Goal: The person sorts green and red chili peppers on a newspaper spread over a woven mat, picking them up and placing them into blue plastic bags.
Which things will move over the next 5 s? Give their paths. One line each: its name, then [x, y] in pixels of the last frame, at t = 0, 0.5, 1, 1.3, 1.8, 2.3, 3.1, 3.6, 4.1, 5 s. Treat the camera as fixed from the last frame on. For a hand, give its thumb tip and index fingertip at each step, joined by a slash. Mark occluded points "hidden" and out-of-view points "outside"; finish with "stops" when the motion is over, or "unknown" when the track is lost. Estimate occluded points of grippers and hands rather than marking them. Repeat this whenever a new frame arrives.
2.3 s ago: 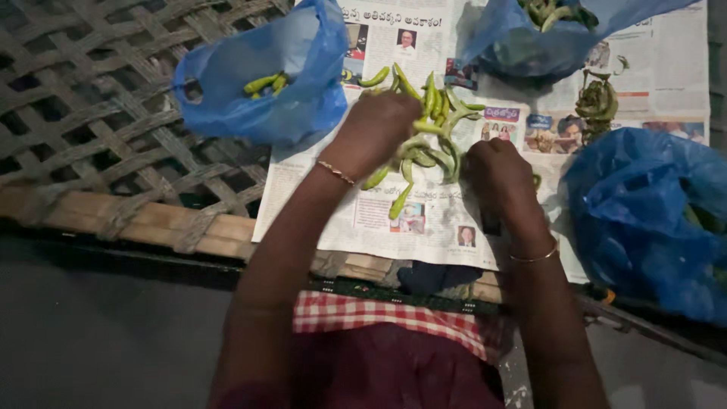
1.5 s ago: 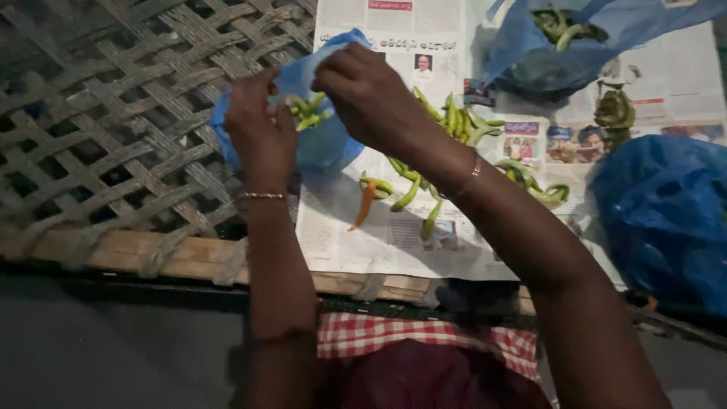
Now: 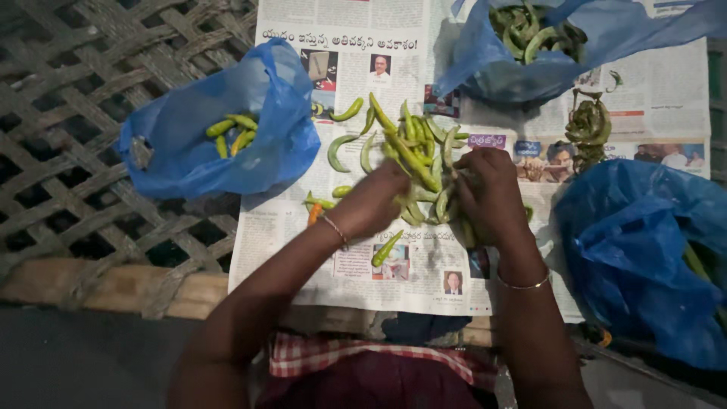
short green chili: hidden [360, 163] [373, 181] [376, 170] [377, 169] [178, 73] hidden hidden hidden hidden
long green chili: [411, 161] [411, 161] [411, 161] [411, 161] [411, 161] [411, 161] [411, 161] [414, 144] [396, 210] [396, 210]
left hand: [397, 203]/[401, 190] [368, 172]/[369, 147] [369, 171]/[372, 162] [401, 207]/[413, 197] [404, 202]/[412, 187] [177, 82]/[167, 57] [382, 154]/[385, 141] [389, 126]/[402, 108] [349, 124]/[359, 121] [368, 120]/[382, 102]
right hand: [458, 183]/[459, 168] [430, 197]/[424, 180] [413, 215]/[410, 200] [472, 172]/[462, 156] [452, 179]/[447, 164] [335, 152]/[324, 146] [483, 140]/[479, 133] [437, 158]/[432, 130] [442, 164]/[450, 160] [435, 183]/[432, 166]

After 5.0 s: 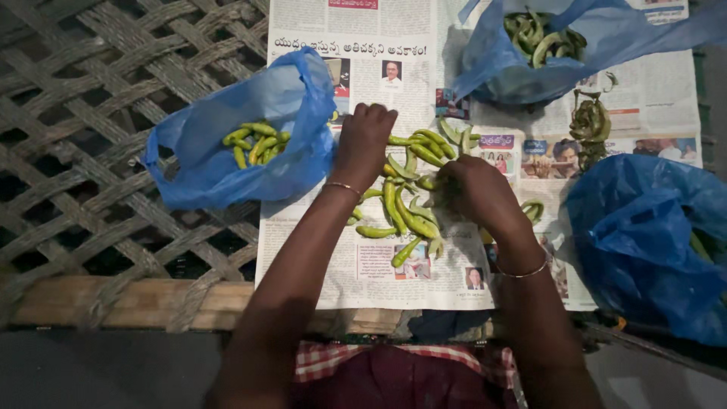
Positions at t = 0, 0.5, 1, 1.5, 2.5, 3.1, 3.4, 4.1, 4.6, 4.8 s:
left hand: [379, 135]/[392, 117] [395, 124]/[400, 113] [253, 114]/[245, 105] [186, 94]/[184, 99] [383, 168]/[394, 153] [377, 161]/[385, 151] [395, 187]/[397, 182] [441, 248]/[440, 240] [441, 206]/[442, 203] [484, 250]/[484, 246]
right hand: [447, 195]/[443, 178] [450, 179]/[454, 165] [446, 164]/[449, 149] [272, 127]/[260, 95] [486, 164]/[486, 139] [486, 163]/[485, 146] [514, 149]/[511, 141] [517, 245]/[515, 235] [577, 215]/[570, 197] [590, 207]/[586, 191]

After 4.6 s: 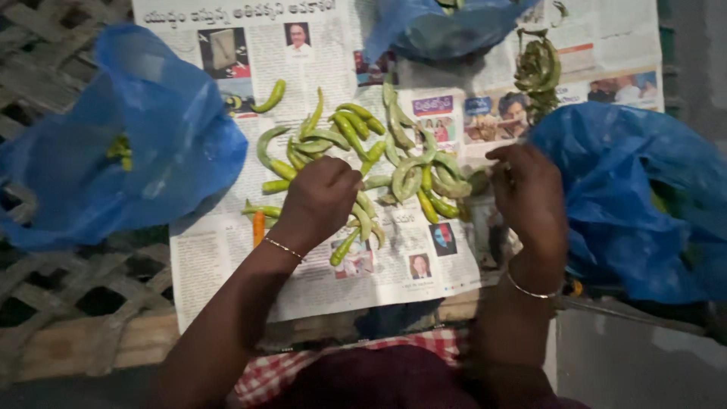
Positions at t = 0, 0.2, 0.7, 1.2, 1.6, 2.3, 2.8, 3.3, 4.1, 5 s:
left hand: [356, 187]/[356, 184] [410, 226]/[411, 222] [456, 231]/[463, 221] [150, 207]/[146, 179] [15, 156]/outside [506, 337]/[522, 327] [549, 390]/[569, 364] [333, 201]/[331, 201] [324, 207]/[332, 193] [377, 137]/[381, 116]
right hand: [502, 175]/[492, 157] [509, 166]/[502, 150] [484, 150]/[489, 143] [321, 200]/[301, 192] [117, 120]/[67, 98] [344, 158]/[333, 149] [359, 169]/[351, 159] [360, 224]/[366, 213] [387, 193]/[384, 178] [439, 122]/[440, 107]

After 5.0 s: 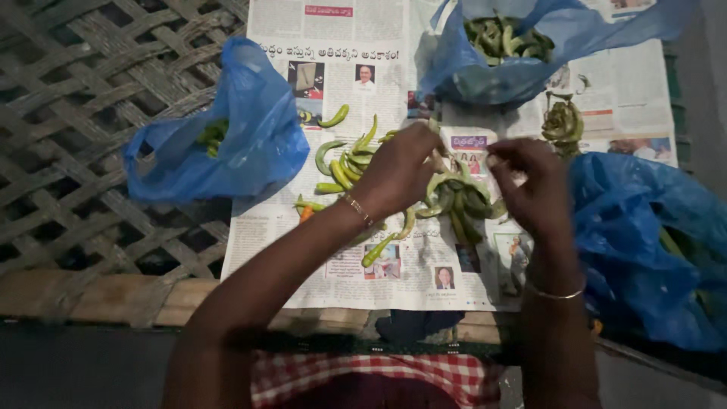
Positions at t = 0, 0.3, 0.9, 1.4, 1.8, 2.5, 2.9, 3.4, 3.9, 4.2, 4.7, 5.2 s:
curved pale green bean pod: [321, 152] [321, 152] [321, 152] [321, 152] [321, 152] [321, 152] [321, 152] [343, 150] [366, 149] [347, 157] [347, 157] hidden
left hand: [433, 166]/[440, 148] [383, 182]/[388, 176] [377, 187]/[382, 183] [354, 175]/[360, 168] [356, 178]/[364, 171] [364, 172]/[372, 166] [360, 176]/[372, 169] [344, 161]/[351, 151] [356, 152]/[356, 147] [339, 134]/[338, 131] [317, 153]/[320, 149] [326, 137]/[318, 124]
right hand: [490, 160]/[492, 147] [446, 191]/[441, 177] [421, 209]/[418, 192] [408, 230]/[399, 218] [396, 228]/[396, 203] [417, 205]/[417, 192] [420, 213]/[406, 193] [428, 204]/[420, 187] [427, 194]/[421, 189] [422, 195]/[417, 191] [412, 194]/[412, 185] [365, 144]/[356, 128]

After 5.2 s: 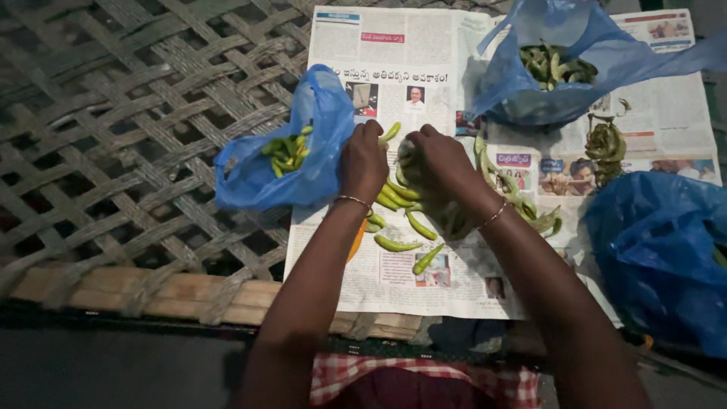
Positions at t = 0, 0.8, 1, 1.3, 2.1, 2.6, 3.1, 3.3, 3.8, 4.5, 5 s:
thin flat bean pod: hidden hidden hidden hidden hidden [413, 151] [413, 145] [416, 142] [460, 116] hidden hidden
left hand: [385, 146]/[380, 134] [552, 76]/[542, 64] [589, 55]/[600, 23] [443, 137]/[444, 127] [410, 181]/[412, 172] [412, 165]/[409, 154] [399, 152]/[409, 145] [402, 154]/[408, 146] [445, 124]/[450, 119] [472, 167]/[480, 156] [489, 150]/[496, 137]
right hand: [419, 155]/[410, 140] [655, 68]/[656, 62] [686, 69]/[694, 57] [525, 143]/[526, 132] [486, 169]/[500, 165] [478, 190]/[483, 177] [460, 227]/[456, 214] [452, 218]/[459, 211] [511, 191]/[509, 180] [536, 173]/[539, 166] [511, 176]/[513, 170]

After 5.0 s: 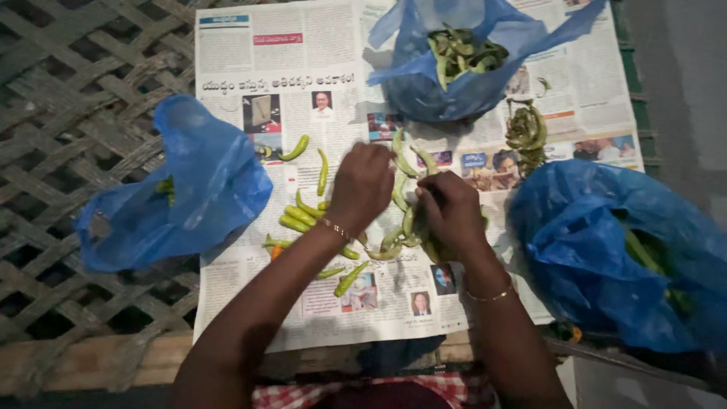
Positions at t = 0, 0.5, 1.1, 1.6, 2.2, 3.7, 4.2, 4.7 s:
blue plastic bag of flat beans: [454, 64] [459, 74] [468, 84] [468, 84] [466, 70] [460, 83] stops
left hand: [390, 168]/[394, 154] [425, 94]/[431, 90] [396, 143]/[407, 135] [395, 147]/[402, 139] [415, 111]/[414, 94] [360, 170]/[368, 155] [407, 234]/[408, 219] [392, 237]/[394, 233]
right hand: [421, 189]/[424, 183] [492, 109]/[487, 73] [532, 138]/[535, 132] [514, 130]/[516, 124] [501, 114]/[503, 102] [416, 189]/[414, 162] [418, 224]/[416, 218] [452, 252]/[452, 244]

